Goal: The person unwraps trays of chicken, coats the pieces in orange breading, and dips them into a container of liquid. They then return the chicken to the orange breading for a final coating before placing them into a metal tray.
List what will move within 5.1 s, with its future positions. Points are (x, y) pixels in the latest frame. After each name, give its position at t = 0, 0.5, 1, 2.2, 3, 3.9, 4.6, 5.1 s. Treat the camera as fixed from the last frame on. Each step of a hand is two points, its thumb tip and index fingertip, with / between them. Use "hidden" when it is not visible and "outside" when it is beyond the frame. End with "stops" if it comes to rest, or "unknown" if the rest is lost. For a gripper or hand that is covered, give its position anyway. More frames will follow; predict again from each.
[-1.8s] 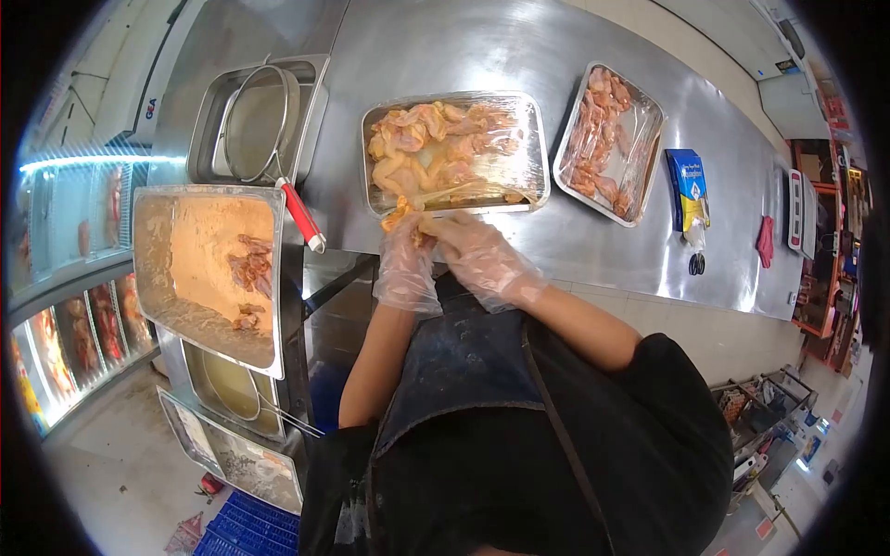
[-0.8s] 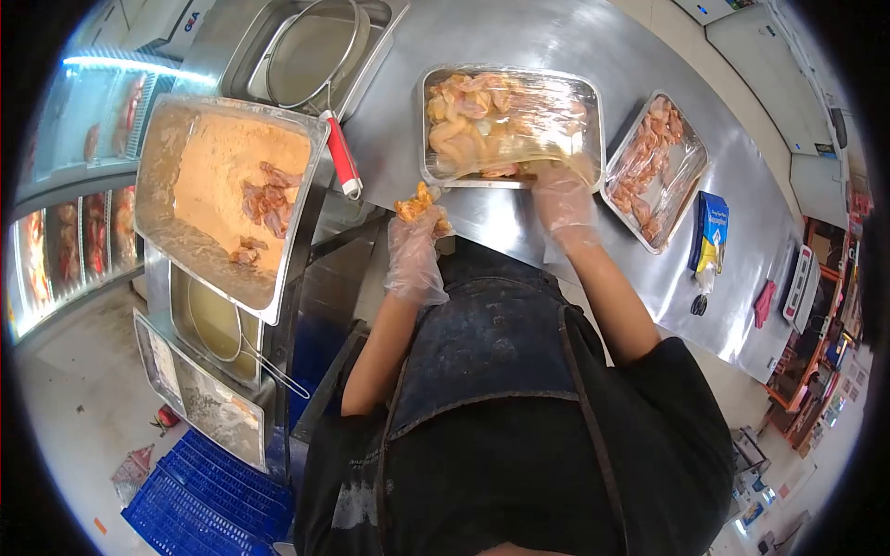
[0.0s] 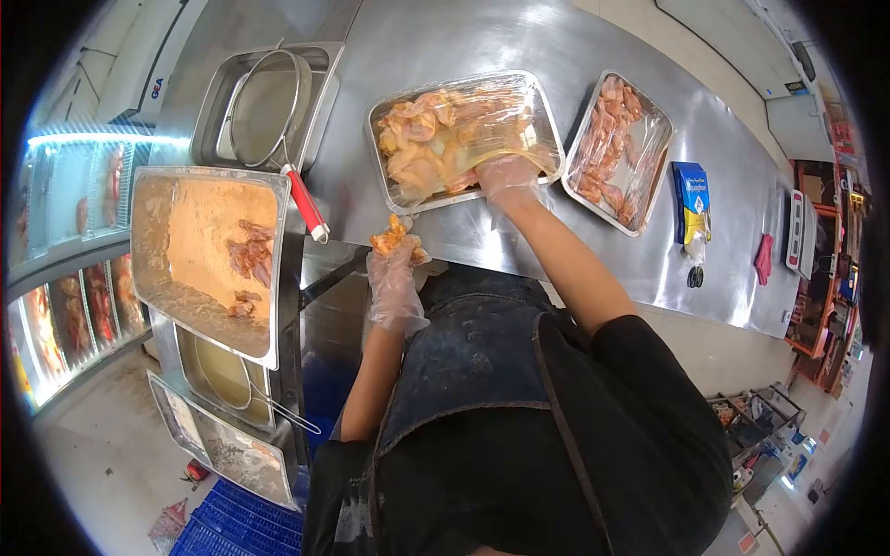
yellow marinated chicken piece: (395, 240) (389, 246) (375, 250) (260, 465) (266, 465) stops
pale marinated chicken piece: hidden hidden (505, 177) (264, 447) stops
left hand: (414, 235)/(406, 227) (407, 242)/(402, 231) (379, 263)/(386, 265) (260, 484)/(252, 477) (260, 477)/(258, 472) (195, 475)/(193, 455) (199, 317)/(190, 309) (193, 288)/(193, 281)
right hand: (477, 148)/(486, 132) (466, 132)/(477, 97) (482, 182)/(476, 183) (241, 483)/(232, 475) (227, 424)/(224, 409) (184, 390)/(172, 358) (274, 223)/(296, 184) (331, 106)/(350, 111)

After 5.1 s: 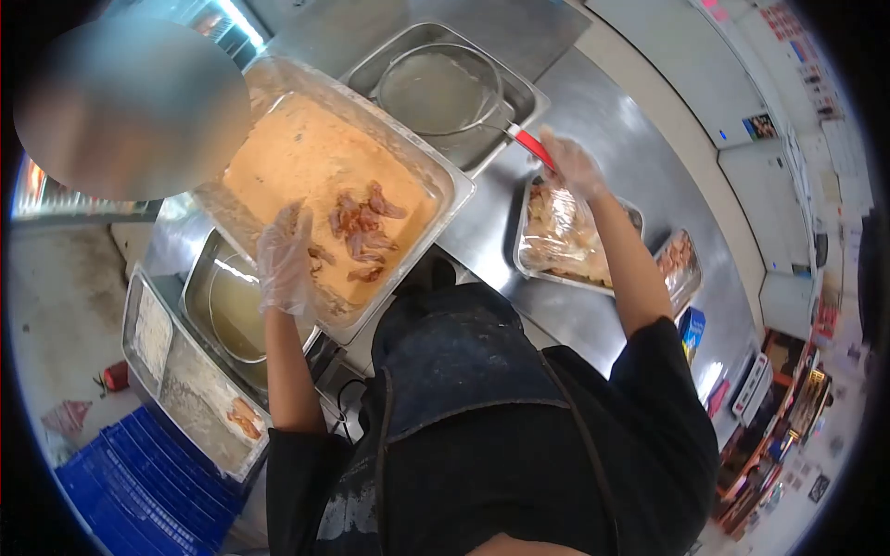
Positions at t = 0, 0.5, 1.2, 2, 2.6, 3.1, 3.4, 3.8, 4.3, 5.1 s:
bunch of chicken wings: (362, 225) (362, 225) (362, 225) (365, 252) (379, 252) (348, 232) (372, 236) (376, 240) (332, 212) (360, 233)
left hand: (308, 218)/(301, 210) (325, 202)/(319, 192) (306, 213)/(293, 202) (330, 248)/(327, 244) (349, 252)/(352, 251) (319, 236)/(313, 229) (343, 256)/(338, 256) (344, 233)/(341, 230) (315, 223)/(309, 221) (345, 262)/(339, 234)
right hand: (543, 155)/(542, 165) (566, 270)/(549, 284) (656, 261)/(668, 250) (324, 217)/(322, 196) (365, 250)/(363, 233) (355, 219)/(351, 211) (365, 240)/(382, 205) (368, 238)/(372, 236) (337, 204)/(341, 176) (369, 244)/(363, 207)

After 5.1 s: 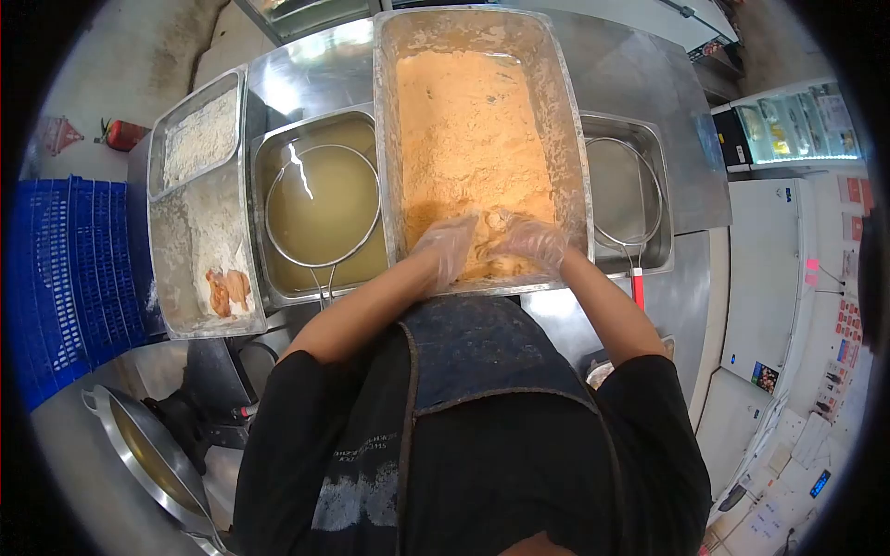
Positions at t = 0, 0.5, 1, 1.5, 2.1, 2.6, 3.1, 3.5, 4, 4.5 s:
bunch of chicken wings: (485, 239) (492, 221) (484, 227) (486, 237) (490, 204) (487, 212) (487, 210) (488, 214) (489, 215) (497, 210)
left hand: (457, 253)/(470, 225) (483, 199)/(478, 195) (461, 249)/(449, 243) (478, 234)/(482, 216) (460, 224)/(454, 224) (447, 224)/(443, 227) (449, 232)/(440, 235) (459, 230)/(441, 231) (458, 230)/(443, 232) (456, 222)/(442, 221)
right hand: (491, 259)/(502, 220) (507, 231)/(499, 213) (505, 244)/(522, 210) (494, 241)/(491, 225) (521, 214)/(530, 198) (530, 233)/(528, 215) (527, 224)/(527, 210) (527, 220)/(528, 204) (529, 225)/(532, 214) (550, 212)/(550, 204)

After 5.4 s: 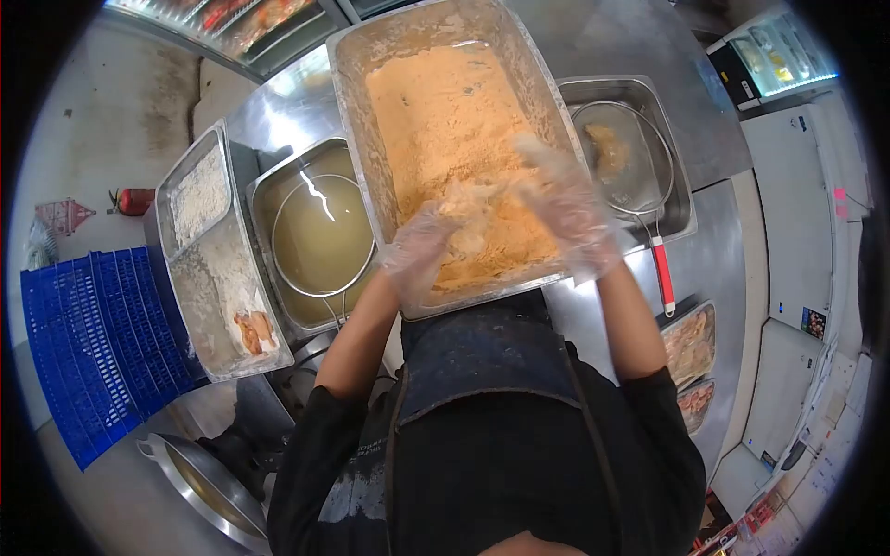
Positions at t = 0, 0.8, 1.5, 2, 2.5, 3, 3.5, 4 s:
bunch of chicken wings: (473, 215) (471, 208) (618, 145) (606, 158) stops
breaded chicken wing: hidden hidden (448, 182) (454, 177) (437, 190) (467, 190) (540, 173) (632, 158)
left hand: (463, 230)/(461, 212) (447, 207)/(455, 194) (456, 193)/(448, 175) (455, 184)/(461, 167) (419, 183)/(439, 177) (464, 213)/(466, 191) (468, 211)/(473, 181) (446, 272)/(443, 270)
right hand: (527, 178)/(524, 155) (487, 206)/(480, 182) (636, 153)/(631, 148) (497, 198)/(500, 187) (505, 204)/(501, 187) (470, 215)/(475, 200) (535, 181)/(529, 181) (626, 162)/(630, 154)

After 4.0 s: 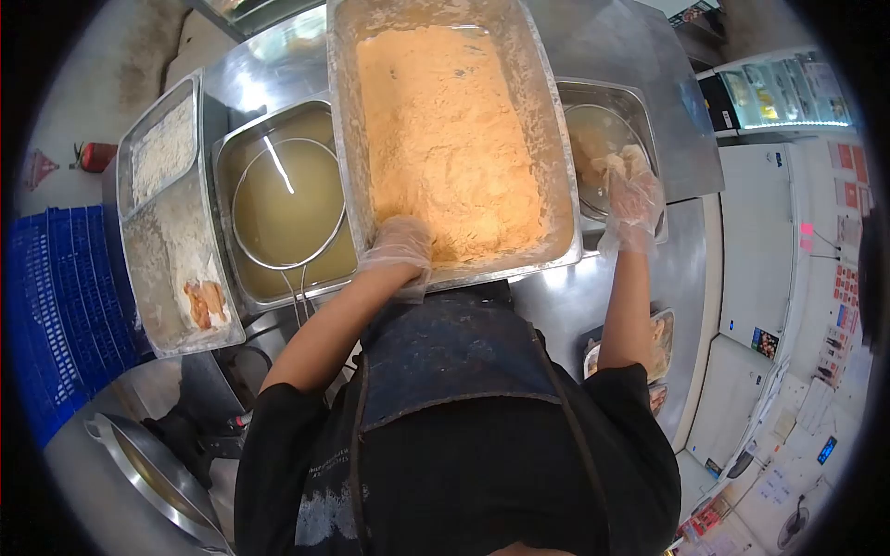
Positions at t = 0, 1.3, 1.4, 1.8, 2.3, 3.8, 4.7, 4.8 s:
breaded chicken wing: hidden (447, 190) (448, 191) (499, 173) (617, 151) hidden hidden hidden
breaded chicken wing: hidden hidden hidden hidden hidden (495, 167) (518, 169) (534, 146)
left hand: (416, 253)/(412, 251) (428, 181)/(435, 182) (430, 182)/(439, 184) (423, 180)/(418, 185) (453, 175)/(458, 147) (434, 180)/(431, 189) (430, 167)/(427, 135) (441, 172)/(442, 139)
right hand: (614, 165)/(618, 158) (477, 197)/(477, 183) (469, 197)/(468, 184) (500, 182)/(507, 174) (619, 155)/(615, 148) (499, 168)/(499, 159) (527, 178)/(531, 177) (560, 158)/(559, 152)

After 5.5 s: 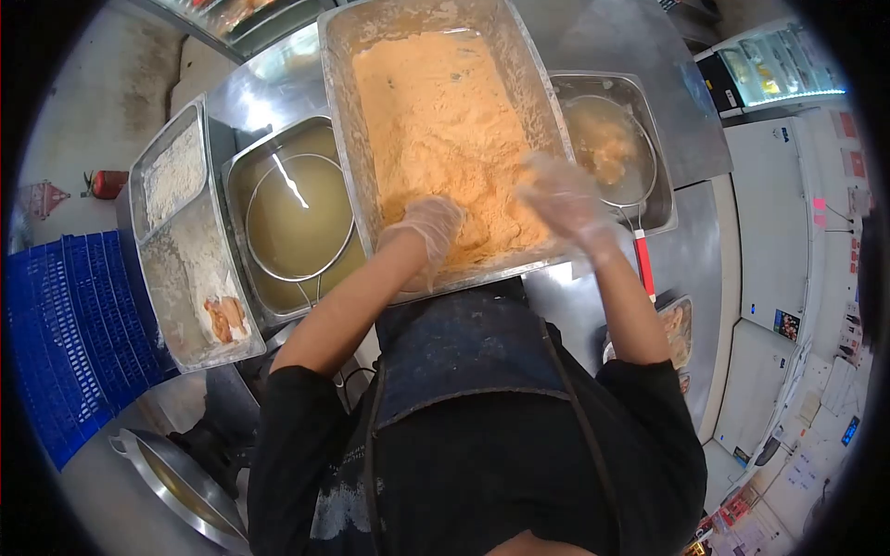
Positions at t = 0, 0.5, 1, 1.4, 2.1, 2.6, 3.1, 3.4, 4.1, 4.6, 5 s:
breaded chicken wing: hidden (482, 247) (480, 197) (473, 190) (478, 167) (532, 162) (623, 148) (620, 144) hidden hidden hidden
breaded chicken wing: hidden hidden (436, 188) (436, 174) (411, 164) (428, 161) (454, 159) (472, 158) (516, 158) (567, 118) hidden
left hand: (447, 235)/(462, 215) (439, 238)/(436, 237) (437, 211)/(435, 212) (441, 190)/(444, 188) (426, 189)/(428, 180) (439, 172)/(432, 173) (516, 185)/(521, 171) (517, 185)/(517, 176) (432, 130)/(425, 124) (445, 201)/(446, 172) (432, 231)/(425, 230)
right hand: (531, 193)/(536, 174) (470, 235)/(482, 225) (493, 200)/(494, 193) (478, 197)/(482, 186) (491, 175)/(485, 160) (530, 163)/(525, 158) (628, 145)/(625, 134) (604, 154)/(606, 137) (530, 149)/(527, 147) (550, 120)/(553, 103) (447, 216)/(446, 173)

